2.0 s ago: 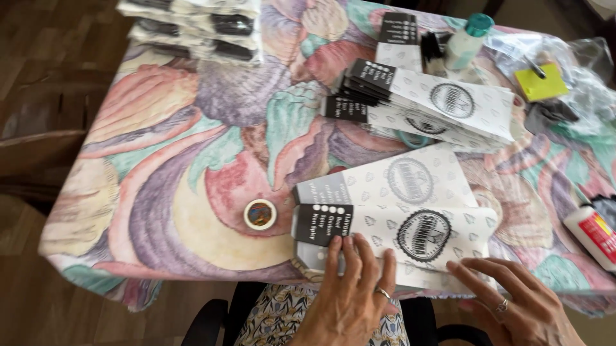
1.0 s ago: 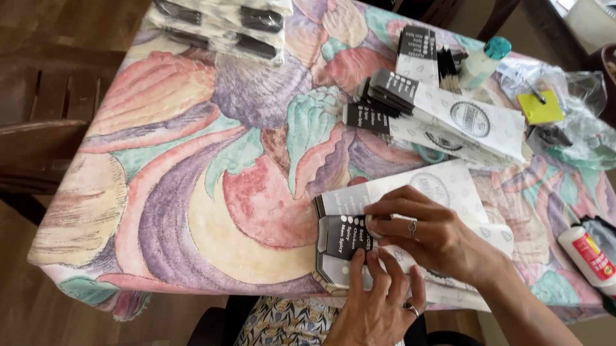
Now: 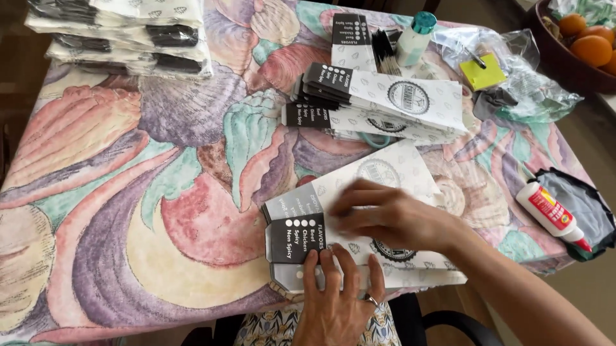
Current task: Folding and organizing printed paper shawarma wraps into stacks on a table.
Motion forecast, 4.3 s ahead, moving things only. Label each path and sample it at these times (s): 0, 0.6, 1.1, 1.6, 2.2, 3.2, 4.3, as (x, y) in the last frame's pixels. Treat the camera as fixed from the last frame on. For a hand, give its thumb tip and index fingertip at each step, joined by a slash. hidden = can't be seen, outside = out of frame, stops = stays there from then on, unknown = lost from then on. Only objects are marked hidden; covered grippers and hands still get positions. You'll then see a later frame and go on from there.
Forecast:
small round white lid: (339, 221) (435, 200) (276, 238) (424, 204) (438, 200) (473, 191) hidden
bundle of printed shawarma wrappers: (361, 245) (362, 237) (369, 244) (369, 238) (362, 241) (360, 235) (376, 239)
left hand: (365, 280)/(372, 257) (357, 281)/(372, 249) (360, 291)/(380, 256) (359, 280)/(381, 255) (358, 277)/(383, 255) (344, 266)/(375, 246) (368, 267)/(350, 227)
right hand: (349, 238)/(338, 228) (444, 211)/(434, 202) (288, 253)/(285, 249) (426, 223)/(411, 211) (442, 214)/(429, 201) (474, 205)/(475, 189) (542, 206)/(516, 185)

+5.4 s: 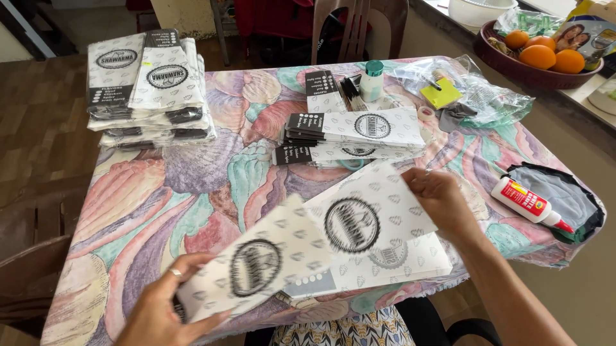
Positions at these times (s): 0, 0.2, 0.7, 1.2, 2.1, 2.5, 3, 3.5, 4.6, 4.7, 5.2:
bundle of printed shawarma wrappers: (245, 269) (197, 275) (189, 282) (189, 282) (189, 282) (189, 282) (179, 288) (180, 312) (207, 280) (179, 278) (157, 292)
printed shawarma wrapper: (351, 223) (351, 206) (362, 213) (375, 203) (363, 206) (348, 232) (348, 232) hidden hidden hidden hidden
printed shawarma wrapper: hidden hidden hidden hidden (490, 192) (351, 206) (354, 207) (347, 196) stops
printed shawarma wrapper: hidden hidden hidden hidden hidden hidden hidden hidden (316, 236) (328, 218) (356, 226)
left hand: (225, 319)/(216, 263) (211, 315)/(168, 250) (330, 236)/(324, 229) (342, 218)/(336, 211) (334, 227)/(340, 224) (298, 266)/(286, 246) (191, 317)/(163, 257) outside/(163, 275) (201, 314)/(192, 253) (174, 306)/(162, 255) (319, 265)/(317, 230)
right hand: (394, 195)/(392, 191) (421, 190)/(418, 185) (430, 207)/(427, 198) (419, 205)/(423, 202) (536, 209)/(527, 200) (370, 237)/(362, 223) (363, 237)/(358, 223) (298, 258)/(292, 211) (384, 217)/(375, 205) (406, 206)/(400, 191) (435, 211)/(433, 194)

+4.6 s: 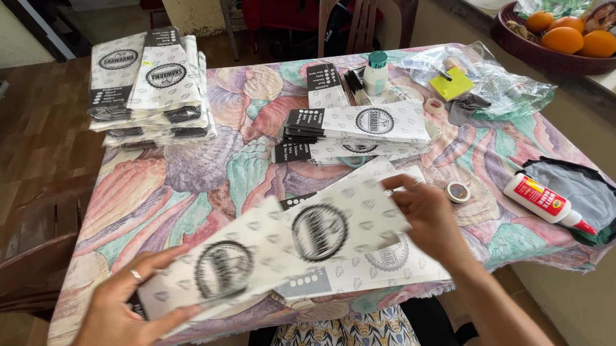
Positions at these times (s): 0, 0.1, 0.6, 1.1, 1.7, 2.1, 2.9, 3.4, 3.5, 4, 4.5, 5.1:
bundle of printed shawarma wrappers: (202, 279) (177, 275) (154, 289) (154, 289) (154, 289) (154, 289) (154, 289) (154, 289) (154, 289) (154, 289) (163, 288) (143, 287)
printed shawarma wrapper: (313, 235) (326, 217) (356, 224) (353, 229) (349, 186) (350, 191) (342, 187) stops
printed shawarma wrapper: hidden hidden hidden hidden (428, 271) (465, 304) (406, 249) (452, 203) (460, 194) (354, 218) (350, 228) (338, 212)
left hand: (195, 312)/(187, 252) (170, 304)/(159, 253) (315, 265)/(313, 230) (320, 231)/(316, 227) (321, 169)/(316, 163) (330, 217)/(324, 207) (332, 235)/(339, 225) (296, 211)/(312, 207) (308, 227)/(313, 218) (257, 204)/(259, 198) (176, 330)/(147, 272) (119, 342)/(90, 280)
right hand: (381, 216)/(373, 204) (405, 205)/(399, 189) (439, 209)/(437, 192) (443, 202)/(446, 195) (484, 325)/(466, 293) (544, 315)/(524, 288) (446, 218)/(442, 210) unknown

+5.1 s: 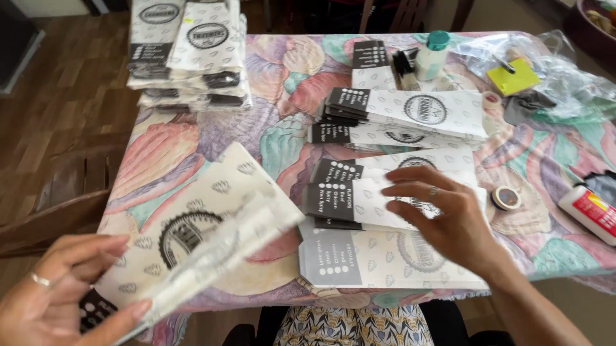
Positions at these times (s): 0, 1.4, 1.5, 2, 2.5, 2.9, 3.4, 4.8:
bundle of printed shawarma wrappers: (178, 255) (194, 238) (186, 240) (180, 253) stops
printed shawarma wrapper: hidden (376, 188) (387, 185) (396, 193) (406, 190) (394, 200) (396, 162) hidden
printed shawarma wrapper: hidden hidden hidden hidden hidden hidden (417, 227) (393, 198)
left hand: (151, 306)/(128, 241) (182, 277)/(172, 232) (181, 280)/(166, 235) (355, 213)/(363, 192) (370, 190)/(363, 184) (376, 188)/(368, 186) (372, 152)/(365, 151) (362, 236)/(390, 149)
right hand: (389, 209)/(382, 196) (469, 196)/(466, 194) (475, 197)/(472, 198) (485, 207)/(483, 207) (522, 183)/(517, 170) (408, 198)/(411, 182) (447, 239)/(444, 240) (428, 249)/(399, 160)

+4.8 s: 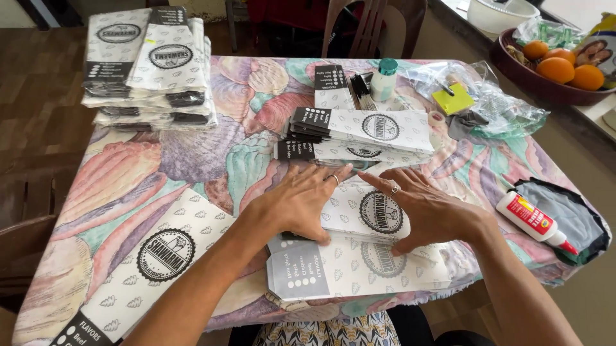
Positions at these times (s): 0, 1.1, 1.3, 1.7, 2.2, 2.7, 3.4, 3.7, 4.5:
bundle of printed shawarma wrappers: (144, 277) (144, 277) (144, 277) (150, 283) (183, 289) (289, 282) (355, 206) (367, 213) (356, 205)
printed shawarma wrapper: (356, 210) (357, 216) (359, 213) (366, 219) (366, 219) (366, 219) hidden hidden hidden
left hand: (330, 248)/(351, 164) (341, 240)/(340, 188) (247, 267)/(223, 249) (132, 321)/(120, 260) outside/(131, 293) (258, 289)/(245, 285) (336, 174)/(329, 165) (354, 201)/(349, 200) (369, 293)/(359, 281)
right hand: (390, 256)/(360, 174) (384, 235)/(380, 185) (386, 233)/(389, 177) (378, 233)/(367, 177) (308, 247)/(299, 203) (358, 263)/(400, 209) unknown

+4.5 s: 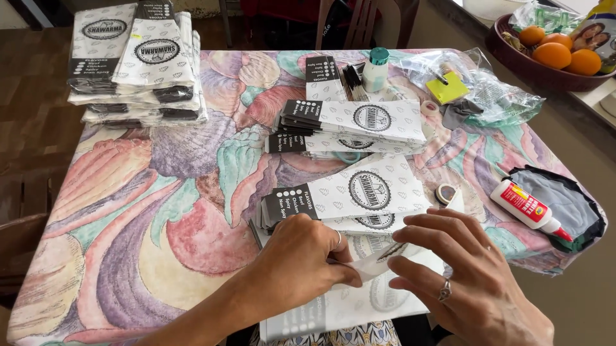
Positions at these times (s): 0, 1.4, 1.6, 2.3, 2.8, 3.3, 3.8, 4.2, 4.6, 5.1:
printed shawarma wrapper: (371, 274) (378, 185) (362, 197) hidden hidden hidden hidden hidden hidden hidden
stack of folded shawarma wrappers: hidden hidden hidden (358, 202) (353, 206) (354, 208) (358, 207) (358, 205) (359, 208) (366, 225)
left hand: (362, 283)/(351, 271) (309, 213)/(268, 238) (327, 217)/(298, 204) (336, 235)/(335, 186) (330, 234)/(338, 183) (342, 224)/(347, 182) (342, 227)/(344, 180) (350, 238)/(357, 199) (333, 219)/(327, 191) (320, 198)/(309, 168)
right hand: (387, 281)/(388, 261) (394, 193)/(375, 184) (376, 230)/(359, 182) (383, 241)/(353, 176) (380, 244)/(355, 185) (375, 241)/(360, 199) (386, 229)/(388, 184) (372, 207)/(361, 174) (377, 208)/(371, 183) (378, 222)/(367, 193)

